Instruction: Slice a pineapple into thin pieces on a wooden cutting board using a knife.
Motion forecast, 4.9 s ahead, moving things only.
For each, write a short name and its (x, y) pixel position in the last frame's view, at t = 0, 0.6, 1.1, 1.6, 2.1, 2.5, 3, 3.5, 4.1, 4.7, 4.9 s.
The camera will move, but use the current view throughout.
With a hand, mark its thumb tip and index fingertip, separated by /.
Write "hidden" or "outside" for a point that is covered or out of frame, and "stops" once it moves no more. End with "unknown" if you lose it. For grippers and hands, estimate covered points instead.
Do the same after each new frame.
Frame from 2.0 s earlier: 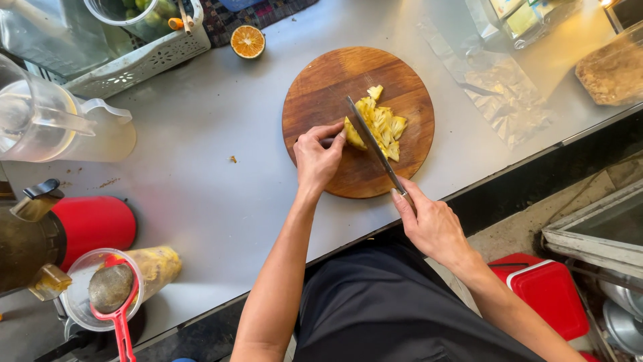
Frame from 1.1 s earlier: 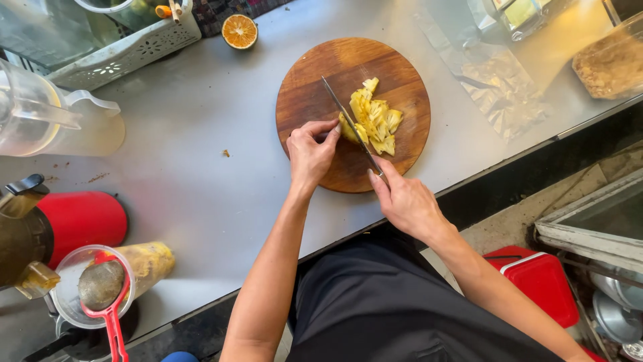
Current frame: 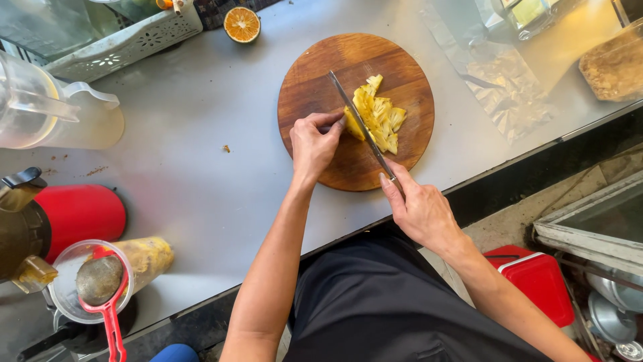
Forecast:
small peeled pineapple piece: (354, 125) (350, 122) (351, 119) (350, 119) (347, 110) (349, 113) stops

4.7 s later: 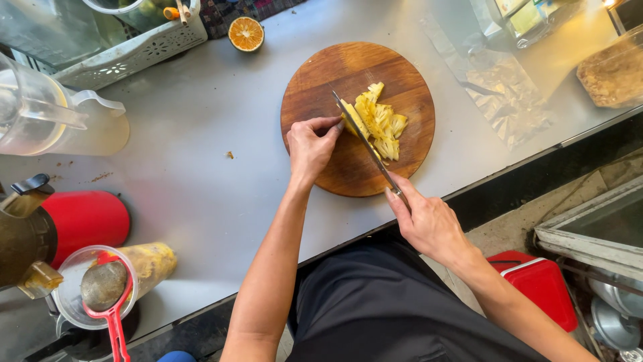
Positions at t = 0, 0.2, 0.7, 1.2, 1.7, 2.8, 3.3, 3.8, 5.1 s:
kitchen knife with wooden handle: (368, 147) (364, 143) (358, 135) (362, 138) (362, 147) (354, 137) (356, 135) (377, 131) (401, 111)
left hand: (339, 127)/(338, 117) (339, 130)/(339, 119) (340, 130)/(339, 122) (339, 130)/(339, 122) (338, 131)/(337, 124) (339, 133)/(339, 124) (337, 132)/(337, 125) (357, 128)/(351, 114) (382, 103)/(383, 87)
right hand: (391, 196)/(387, 180) (382, 190)/(378, 174) (375, 182)/(371, 167) (381, 184)/(376, 168) (379, 192)/(374, 178) (374, 186)/(371, 169) (372, 180)/(368, 169) (390, 177)/(386, 161) (418, 161)/(445, 106)

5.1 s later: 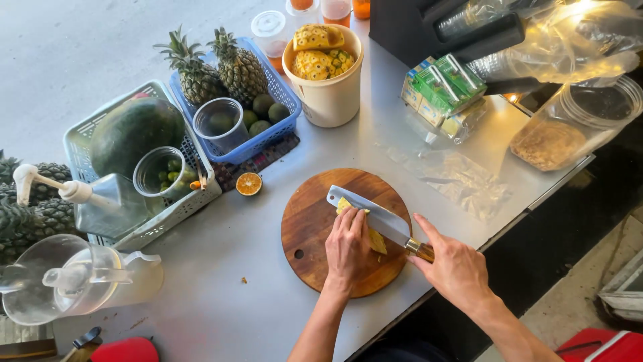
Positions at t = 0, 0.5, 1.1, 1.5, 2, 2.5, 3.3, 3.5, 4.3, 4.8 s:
kitchen knife with wooden handle: (384, 222) (403, 210) (428, 264) (382, 281) (364, 250) (353, 259) (346, 258) (347, 262) (351, 263) (353, 267)
large peeled pineapple chunk: (318, 38) (318, 38) (332, 51) (298, 69) (309, 248) (327, 258) (331, 265) stops
left hand: (365, 221)/(362, 209) (351, 178)/(343, 168) (317, 69)/(327, 44) (285, 76)/(287, 59) (296, 248)/(291, 236) (337, 252)/(309, 244) (334, 257)/(311, 252) stops
right hand: (412, 261)/(418, 211) (424, 257)/(437, 217) (429, 272)/(415, 255) (425, 300)/(408, 292) (388, 291)/(383, 278) (381, 301)/(376, 282) (378, 295)/(371, 283) (382, 303)/(377, 291) (383, 304)/(378, 292) (383, 308)/(377, 296)

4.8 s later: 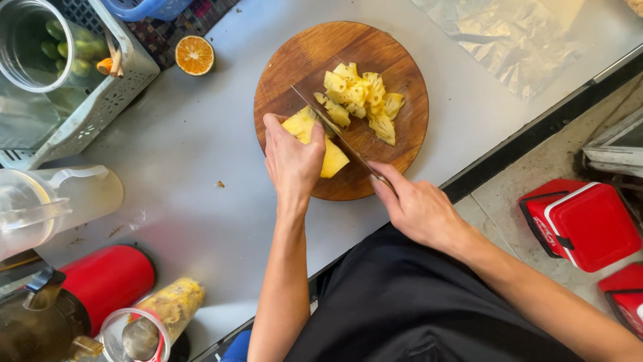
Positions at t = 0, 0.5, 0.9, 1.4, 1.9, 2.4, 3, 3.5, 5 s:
left hand: (317, 127)/(289, 122) (313, 126)/(285, 121) (314, 126)/(287, 123) (312, 125)/(286, 123) (312, 126)/(286, 124) (310, 126)/(285, 124) (310, 128)/(285, 124) (310, 127)/(287, 124) (304, 124)/(286, 123)

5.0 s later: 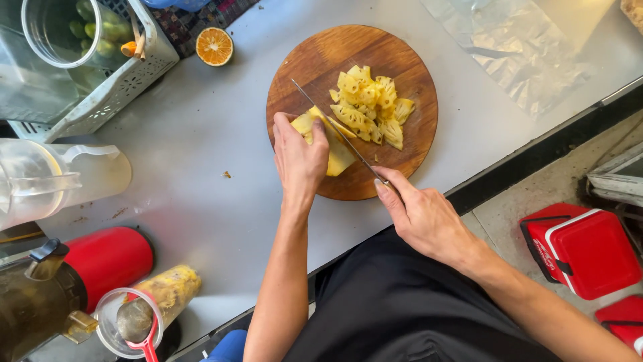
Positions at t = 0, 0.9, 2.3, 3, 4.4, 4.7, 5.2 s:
kitchen knife with wooden handle: (347, 139) (348, 141) (343, 139) (343, 140) (355, 139) (362, 146) (353, 142)
left hand: (318, 123)/(300, 120) (318, 124)/(301, 122) (320, 124)/(302, 122) (317, 125)/(300, 121) (334, 142)/(296, 128) stops

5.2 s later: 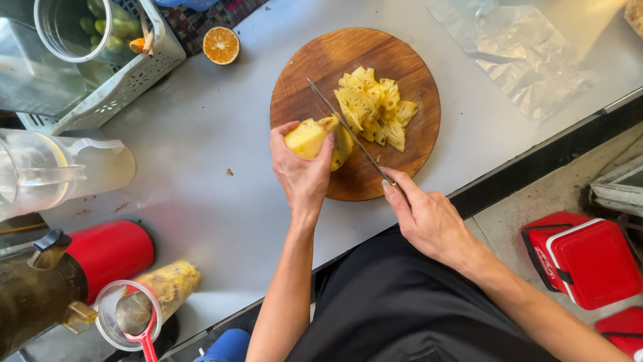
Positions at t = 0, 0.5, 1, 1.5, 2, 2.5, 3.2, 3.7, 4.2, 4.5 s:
kitchen knife with wooden handle: (355, 138) (356, 137) (360, 144) (354, 134) (359, 154) (358, 145) (357, 154) (354, 146) stops
large peeled pineapple chunk: (320, 142) (317, 142) (319, 141) (313, 132) stops
left hand: (333, 137)/(298, 124) (332, 136)/(295, 123) (335, 136)/(299, 121) (333, 134)/(291, 109) (330, 128)/(295, 97) stops
right hand: (390, 191)/(381, 175) (386, 185)/(378, 174) (389, 193)/(382, 182) (387, 185)/(376, 170) (396, 204)/(387, 183) (389, 194)/(381, 178) (393, 208)/(385, 188) (384, 194)/(376, 178) stops

